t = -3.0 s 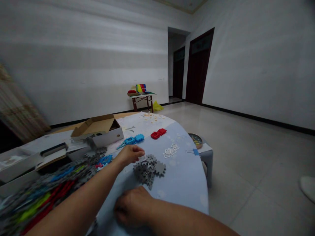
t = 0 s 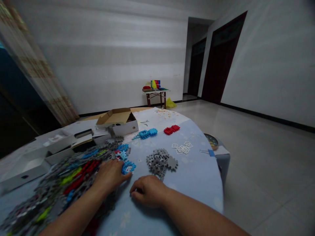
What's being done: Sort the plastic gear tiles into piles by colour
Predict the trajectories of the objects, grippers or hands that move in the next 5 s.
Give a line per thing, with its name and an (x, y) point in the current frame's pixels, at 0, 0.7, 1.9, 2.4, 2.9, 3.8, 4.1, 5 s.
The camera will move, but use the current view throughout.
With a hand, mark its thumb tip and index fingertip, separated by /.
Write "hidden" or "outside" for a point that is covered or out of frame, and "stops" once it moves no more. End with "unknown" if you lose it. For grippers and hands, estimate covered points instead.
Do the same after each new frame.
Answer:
blue gear tile: (128, 168) (136, 155) hidden (150, 130) (147, 132) hidden hidden hidden
blue gear tile: (119, 174) (119, 174) (119, 174) (119, 174) (119, 174) (119, 174) (120, 171) (145, 134)
left hand: (131, 172)/(124, 167) (136, 159)/(137, 152) (156, 131)/(149, 125) (153, 133)/(151, 129) (150, 128)/(147, 124) (120, 181)/(120, 176) (118, 180)/(119, 177) (148, 131)/(144, 131)

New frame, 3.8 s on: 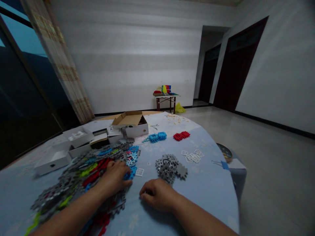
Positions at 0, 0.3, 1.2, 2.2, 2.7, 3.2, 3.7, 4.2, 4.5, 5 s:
blue gear tile: (130, 172) (132, 171) (155, 138) hidden hidden hidden hidden hidden hidden hidden
teal open gear frame: hidden hidden (141, 167) (140, 162) (144, 150) (144, 152) (150, 148) (163, 142) stops
left hand: (131, 181)/(131, 176) (129, 179)/(130, 177) (158, 135)/(155, 135) (140, 168)/(142, 156) (146, 147)/(146, 153) (140, 156)/(147, 146) (150, 154)/(150, 147) (162, 146)/(160, 140) (162, 145)/(162, 145) (143, 145)/(142, 145)

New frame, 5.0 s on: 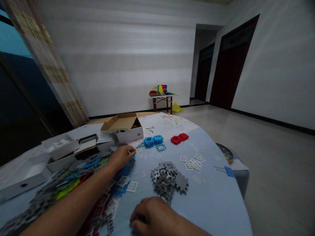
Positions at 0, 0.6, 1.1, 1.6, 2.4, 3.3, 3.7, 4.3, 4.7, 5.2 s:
blue open gear frame: (130, 155) (133, 154) (146, 163) (149, 157) (161, 148) stops
solid blue gear tile: hidden hidden hidden hidden (128, 166) (131, 168) (130, 166) (140, 167) (141, 161) (155, 149)
left hand: (137, 153)/(136, 153) (136, 155)/(133, 155) (144, 161)/(143, 154) (148, 162)/(147, 153) (139, 147)/(138, 145) (134, 176)/(129, 164) (134, 173)/(130, 159) (139, 174)/(139, 165) (143, 168)/(138, 160) (153, 156)/(154, 145)
right hand: (136, 227)/(129, 224) (136, 226)/(129, 224) (136, 226)/(130, 224) (136, 225)/(129, 223) (136, 225)/(130, 224) (135, 229)/(133, 234) (136, 224)/(133, 229) (137, 223)/(131, 226) (136, 224)/(130, 224) (137, 224)/(130, 222)

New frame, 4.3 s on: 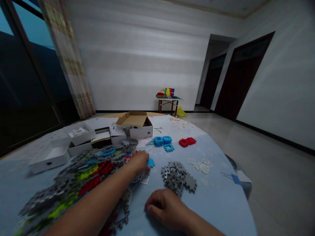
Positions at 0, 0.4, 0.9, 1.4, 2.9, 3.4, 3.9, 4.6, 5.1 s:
solid blue gear tile: (150, 163) (151, 157) (164, 148) (169, 146) stops
white window insert: hidden hidden hidden hidden (136, 169) (151, 167) (170, 168) (196, 170) (196, 170)
left hand: (150, 168)/(149, 160) (153, 164)/(148, 156) (163, 154)/(163, 144) (163, 146)/(162, 140) (135, 187)/(137, 178) (153, 167)/(147, 170) (189, 150)/(184, 149) (142, 178)/(142, 171) (139, 174)/(140, 172)

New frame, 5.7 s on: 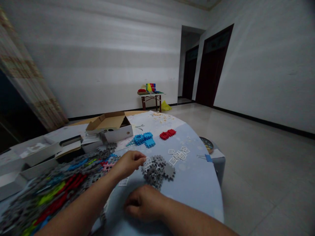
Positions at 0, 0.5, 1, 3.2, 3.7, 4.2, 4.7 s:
white window insert: (147, 162) (173, 162) (173, 162) hidden hidden hidden hidden
white window insert: (124, 182) (124, 182) (125, 181) (175, 158) (176, 158) (177, 156) hidden
left hand: (149, 159)/(147, 162) (149, 149)/(148, 149) (123, 182)/(129, 176) (174, 158)/(172, 154) (174, 161)/(171, 155) (168, 140)/(164, 139) (117, 180)/(120, 174)

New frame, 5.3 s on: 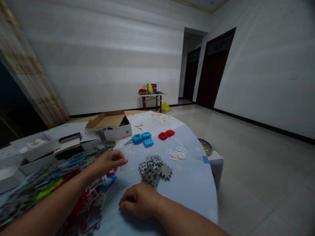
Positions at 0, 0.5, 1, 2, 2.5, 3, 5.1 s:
grey open gear frame: hidden hidden (88, 226) (86, 230) (114, 204) (128, 181) hidden
left hand: (128, 161)/(122, 164) (141, 141)/(140, 141) (13, 185)/(16, 188) (3, 199)/(16, 197) unknown
right hand: (123, 207)/(117, 207) (124, 208)/(118, 208) (125, 208)/(120, 210) outside/(83, 231) (115, 199)/(116, 192) (126, 194)/(124, 173) (126, 171)/(122, 166)

